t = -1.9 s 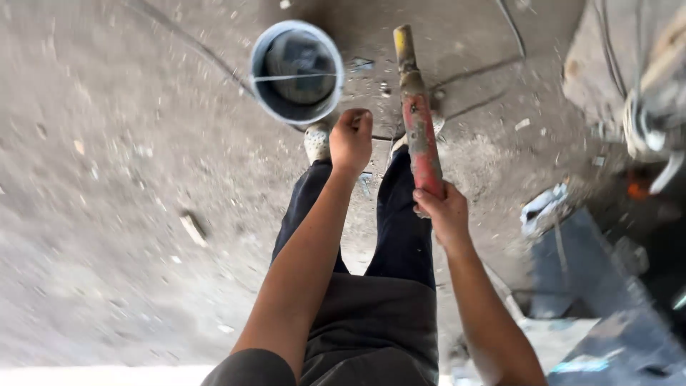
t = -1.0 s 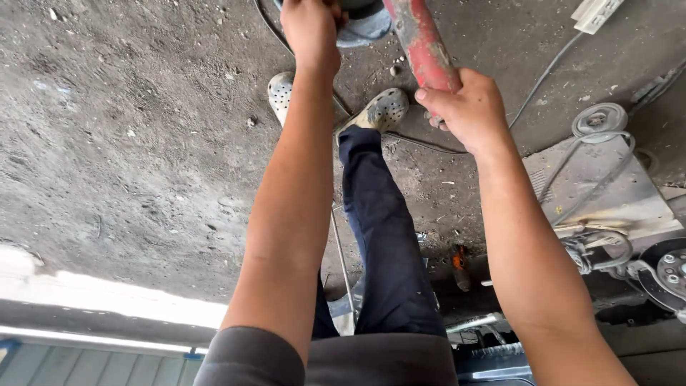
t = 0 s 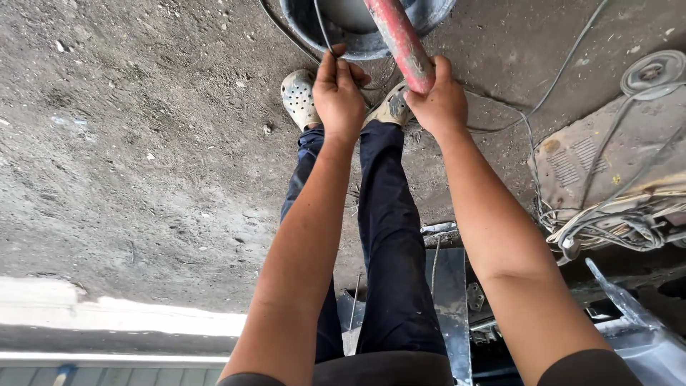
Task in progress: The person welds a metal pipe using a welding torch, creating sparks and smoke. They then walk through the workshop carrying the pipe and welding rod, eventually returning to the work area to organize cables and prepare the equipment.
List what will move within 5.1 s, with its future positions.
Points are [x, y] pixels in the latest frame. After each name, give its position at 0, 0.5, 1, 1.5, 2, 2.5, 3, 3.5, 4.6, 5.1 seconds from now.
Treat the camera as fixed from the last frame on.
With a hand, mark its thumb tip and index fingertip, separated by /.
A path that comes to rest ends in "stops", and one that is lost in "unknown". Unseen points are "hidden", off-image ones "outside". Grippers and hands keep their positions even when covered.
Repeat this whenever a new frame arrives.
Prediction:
red metal pipe: [397, 32] [415, 44] [399, 47] [404, 49] [407, 57] [399, 45] [403, 53] [401, 60] [410, 67] [406, 59]
blue-gray bucket with wire handle: [362, 19] [376, 21] [368, 33] [366, 40] [363, 38] [368, 38] [364, 42] [368, 49] stops
left hand: [343, 59]/[346, 46] [355, 72]/[357, 57] [356, 72]/[356, 56] [366, 69]/[368, 53] [368, 71]/[365, 52] [375, 77]/[373, 59] [373, 74]/[371, 56] [379, 87]/[375, 70] [382, 80]/[378, 61] [392, 82]/[388, 64]
right hand: [406, 93]/[433, 61] [434, 104]/[448, 68] [428, 107]/[446, 85] [422, 105]/[444, 62] [420, 95]/[430, 84] [413, 94]/[434, 66] [412, 97]/[438, 63] [407, 105]/[433, 67] [423, 87]/[426, 85] [407, 103]/[430, 62]

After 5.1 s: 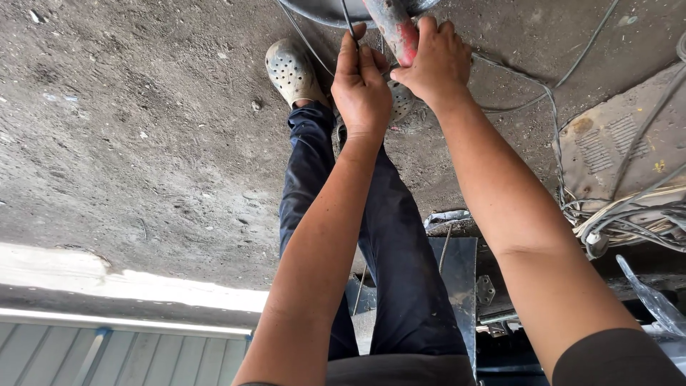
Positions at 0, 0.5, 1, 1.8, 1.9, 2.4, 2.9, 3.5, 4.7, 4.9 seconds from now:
red metal pipe: [393, 21] [393, 21] [397, 24] [410, 38] [410, 35] [404, 31] [400, 32] [398, 27] outside [375, 1]
blue-gray bucket with wire handle: [345, 9] [344, 10] [342, 12] [348, 11] [350, 11] [347, 7] [345, 7] [350, 6] outside outside
left hand: [367, 48]/[362, 25] [370, 43]/[365, 20] [373, 41]/[368, 17] [383, 37]/[379, 14] [385, 37]/[381, 14] [381, 34]/[379, 11] [379, 32]/[375, 9] [378, 32]/[375, 10] [382, 26]/[383, 11] [381, 47]/[383, 34]
right hand: [396, 75]/[423, 25] [400, 70]/[425, 31] [402, 68]/[432, 26] [419, 54]/[416, 44] [417, 58]/[419, 39] [410, 66]/[420, 36] [413, 59]/[412, 47] [405, 73]/[415, 43] [396, 71]/[422, 30] [401, 68]/[425, 38]

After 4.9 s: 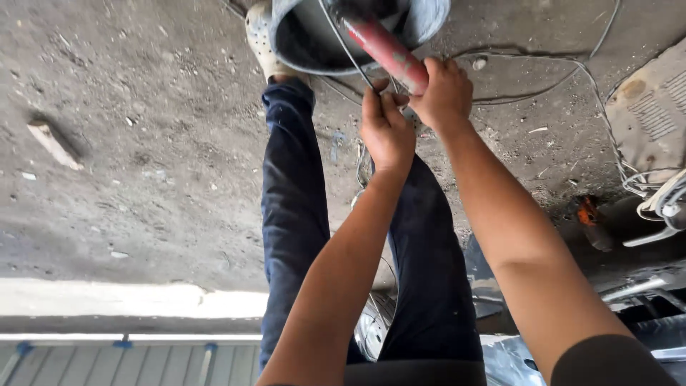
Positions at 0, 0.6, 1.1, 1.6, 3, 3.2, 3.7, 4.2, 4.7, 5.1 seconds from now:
red metal pipe: [377, 43] [388, 37] [405, 55] [449, 81] [536, 294] [517, 333] [481, 332] [469, 328] [512, 355] [512, 355]
blue-gray bucket with wire handle: [354, 24] [347, 25] outside outside outside stops
left hand: [387, 92]/[386, 80] [399, 77]/[399, 60] outside outside [372, 176]/[359, 146] [431, 203]/[419, 178] [492, 317]/[493, 304] [500, 346]/[503, 336] [577, 308]/[577, 295] [656, 244]/[649, 228]
right hand: [414, 91]/[430, 61] [405, 89]/[433, 49] [434, 110]/[438, 112] [469, 176]/[453, 150] [517, 358]/[504, 319] [493, 381]/[488, 350] [477, 340]/[469, 343] [467, 331]/[459, 337] [548, 353]/[555, 363] [636, 261]/[631, 246]

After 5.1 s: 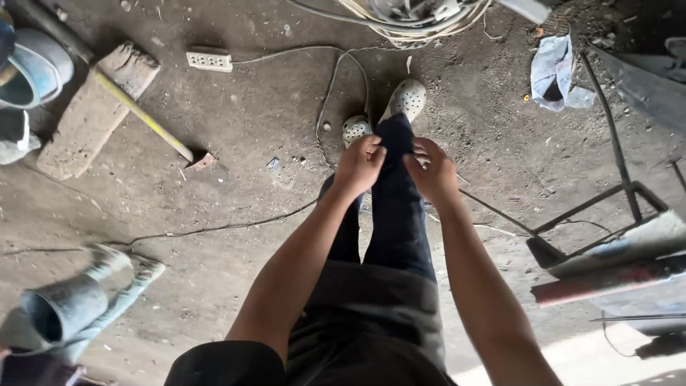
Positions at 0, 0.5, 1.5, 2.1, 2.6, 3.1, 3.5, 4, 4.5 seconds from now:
long gray welding cable: [413, 17] [413, 17] [244, 69] outside outside [400, 16] [481, 60] [370, 103] [332, 7]
left hand: [383, 155]/[376, 151] [332, 131]/[329, 127] [223, 29]/[234, 29] outside outside outside [413, 176]/[414, 142] [307, 71]/[305, 80] [298, 93]/[312, 91]
right hand: [405, 166]/[415, 148] [377, 71]/[386, 73] [291, 194]/[294, 192] outside [536, 68]/[537, 79] [534, 100]/[515, 103] [441, 121]/[427, 122] [328, 187]/[332, 167] [288, 141]/[289, 137]

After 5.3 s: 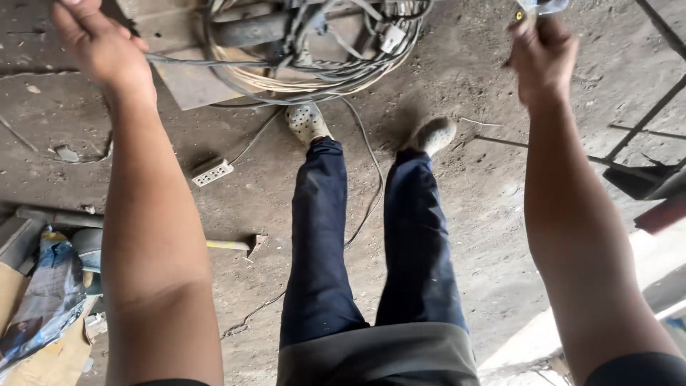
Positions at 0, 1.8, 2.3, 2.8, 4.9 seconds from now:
long gray welding cable: [300, 62] [443, 107] [453, 96] [582, 150] [329, 7]
left hand: outside/[98, 2] [422, 51]/[416, 57] [437, 53]/[430, 45] [475, 91]/[490, 51] unknown

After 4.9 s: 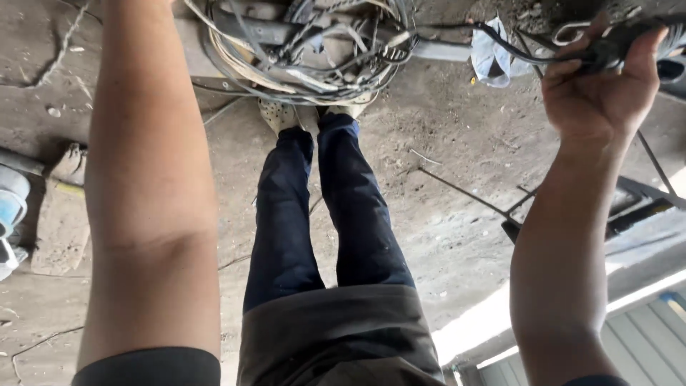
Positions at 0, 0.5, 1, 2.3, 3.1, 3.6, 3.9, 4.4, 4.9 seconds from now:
black electrode holder: [632, 43] [642, 103] [457, 167] [227, 66] [222, 44] stops
long gray welding cable: [311, 54] hidden hidden [295, 41] stops
box-shaped welding machine: [289, 43] [289, 43] [289, 43] [289, 43] [289, 43] [301, 8] outside outside [330, 25]
right hand: [663, 38]/[610, 39] [633, 92]/[620, 82] [434, 191]/[449, 173] [234, 94]/[257, 80] [404, 83]/[440, 45] [422, 64]/[438, 47] [414, 74]/[430, 53] [457, 75]/[462, 67] [472, 85]/[477, 86]

